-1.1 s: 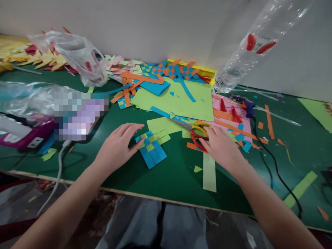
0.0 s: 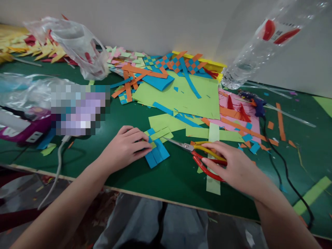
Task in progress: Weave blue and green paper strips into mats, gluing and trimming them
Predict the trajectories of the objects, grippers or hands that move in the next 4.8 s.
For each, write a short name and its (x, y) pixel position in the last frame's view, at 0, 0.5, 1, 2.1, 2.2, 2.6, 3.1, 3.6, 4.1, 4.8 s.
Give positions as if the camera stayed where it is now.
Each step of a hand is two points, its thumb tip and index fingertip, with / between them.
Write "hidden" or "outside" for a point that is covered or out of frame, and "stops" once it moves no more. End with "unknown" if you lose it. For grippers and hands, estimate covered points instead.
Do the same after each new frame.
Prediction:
red and yellow handled scissors: (195, 151) (192, 152) (192, 152) (189, 140) (190, 140) (189, 139) (193, 142) (194, 134) (185, 125) (182, 131)
left hand: (149, 148)/(150, 149) (150, 147)/(150, 149) (150, 147)/(149, 149) (148, 146)/(147, 150) (148, 146)/(147, 151) (148, 146)/(147, 151) (149, 146)/(148, 151) (140, 134)/(142, 133) (150, 119)/(151, 111) (154, 130)/(152, 111)
right hand: (204, 158)/(201, 147) (202, 159)/(198, 148) (203, 160)/(199, 148) (197, 145)/(193, 133) (197, 145)/(194, 133) (196, 145)/(193, 132) (201, 148)/(197, 136) (203, 141)/(201, 128) (192, 132)/(187, 119) (190, 134)/(186, 124)

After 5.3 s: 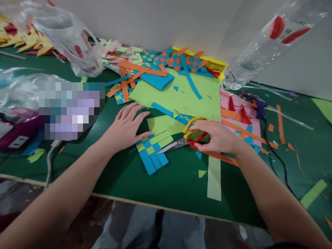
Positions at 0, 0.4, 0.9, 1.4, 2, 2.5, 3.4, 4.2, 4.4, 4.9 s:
red and yellow handled scissors: (187, 139) (181, 137) (176, 141) (182, 136) (180, 135) (183, 139) (187, 134) (175, 139) (176, 141) (182, 146)
right hand: (196, 144)/(188, 132) (191, 143)/(185, 130) (185, 146)/(179, 135) (189, 143)/(185, 131) (188, 141)/(184, 131) (192, 144)/(186, 133) (197, 141)/(191, 131) (182, 145)/(179, 134) (185, 146)/(180, 135) (192, 151)/(185, 141)

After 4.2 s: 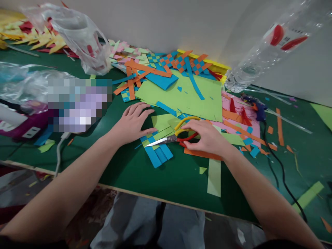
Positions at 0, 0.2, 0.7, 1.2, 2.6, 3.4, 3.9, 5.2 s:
red and yellow handled scissors: (177, 137) (179, 139) (186, 144) (194, 131) (224, 134) (229, 137) stops
dark blue hot glue gun: (256, 105) (256, 105) (256, 105) (256, 105) (256, 105) (258, 104) (260, 104) (225, 117)
left hand: (157, 130)/(155, 111) (157, 129)/(154, 111) (156, 129)/(154, 111) (156, 129)/(153, 111) (150, 132)/(149, 130) (151, 132)/(152, 133) (153, 130)/(156, 128) (165, 136)/(165, 136)
right hand: (184, 142)/(181, 131) (188, 144)/(182, 133) (194, 148)/(187, 138) (198, 137)/(194, 125) (218, 134)/(226, 130) (262, 110)/(263, 114) (262, 111)/(265, 113) (219, 131)/(235, 121)

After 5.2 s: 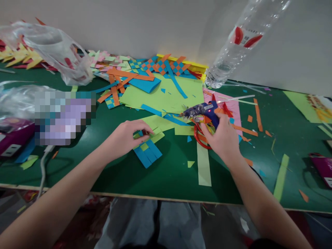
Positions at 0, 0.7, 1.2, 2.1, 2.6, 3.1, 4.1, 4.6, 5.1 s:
red and yellow handled scissors: (201, 131) (201, 131) (201, 131) (201, 131) (201, 131) (201, 131) (201, 131) (201, 131) (202, 125)
dark blue hot glue gun: (204, 111) (172, 122) (171, 123) (187, 113) (243, 100) (251, 103) (239, 98) (236, 100) (236, 100)
left hand: (150, 136)/(151, 136) (132, 142)/(135, 145) (132, 142)/(135, 144) (134, 140)/(142, 131) (127, 134)/(131, 128) (132, 137)/(134, 133) (133, 136)/(134, 134) (134, 136)/(131, 135) (134, 135)/(132, 132)
right hand: (201, 125)/(214, 115) (178, 134)/(185, 122) (179, 134)/(183, 123) (190, 128)/(200, 114) (234, 112)/(249, 107) (243, 108)/(257, 110) (234, 103)/(247, 102) (206, 121)/(214, 122) (202, 132)/(215, 132)

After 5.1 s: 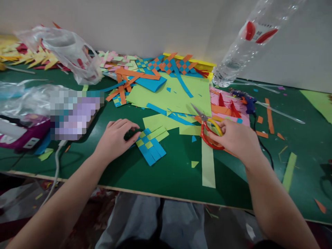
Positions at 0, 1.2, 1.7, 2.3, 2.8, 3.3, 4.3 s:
red and yellow handled scissors: (207, 124) (180, 153) (182, 152) (186, 148) (186, 148) (185, 150) (191, 144)
left hand: (139, 132)/(138, 130) (143, 139)/(146, 140) (145, 138)/(145, 142) (144, 139)/(146, 141) (144, 138)/(148, 131) (146, 140)/(150, 129) (142, 142)/(154, 132)
right hand: (208, 132)/(221, 133) (182, 160)/(193, 155) (184, 159)/(195, 156) (189, 154)/(202, 151) (189, 154)/(202, 151) (187, 156)/(198, 151) (200, 147)/(198, 137)

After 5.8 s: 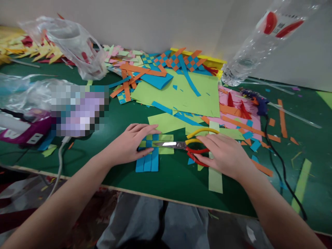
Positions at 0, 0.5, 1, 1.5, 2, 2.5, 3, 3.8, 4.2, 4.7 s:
red and yellow handled scissors: (188, 145) (194, 144) (195, 142) (193, 145) (192, 146) (191, 144) (197, 144) (212, 122) (222, 119) (223, 116)
blue and green woven paper mat: (152, 149) (152, 149) (152, 149) (152, 149) (151, 150) (151, 149) (152, 150) (152, 149) (161, 154) (162, 155)
left hand: (152, 147)/(159, 130) (153, 147)/(160, 128) (153, 147)/(159, 129) (152, 146)/(159, 129) (153, 147)/(159, 130) (152, 147)/(159, 131) (152, 147)/(159, 130) (151, 141)/(156, 126) (145, 134)/(147, 130) (152, 151)/(158, 145)
right hand: (197, 152)/(197, 139) (204, 149)/(204, 138) (205, 148)/(206, 136) (202, 150)/(203, 138) (202, 152)/(200, 141) (201, 149)/(201, 138) (207, 149)/(207, 138) (217, 131)/(221, 117) (224, 127)/(233, 117) (219, 128)/(228, 117)

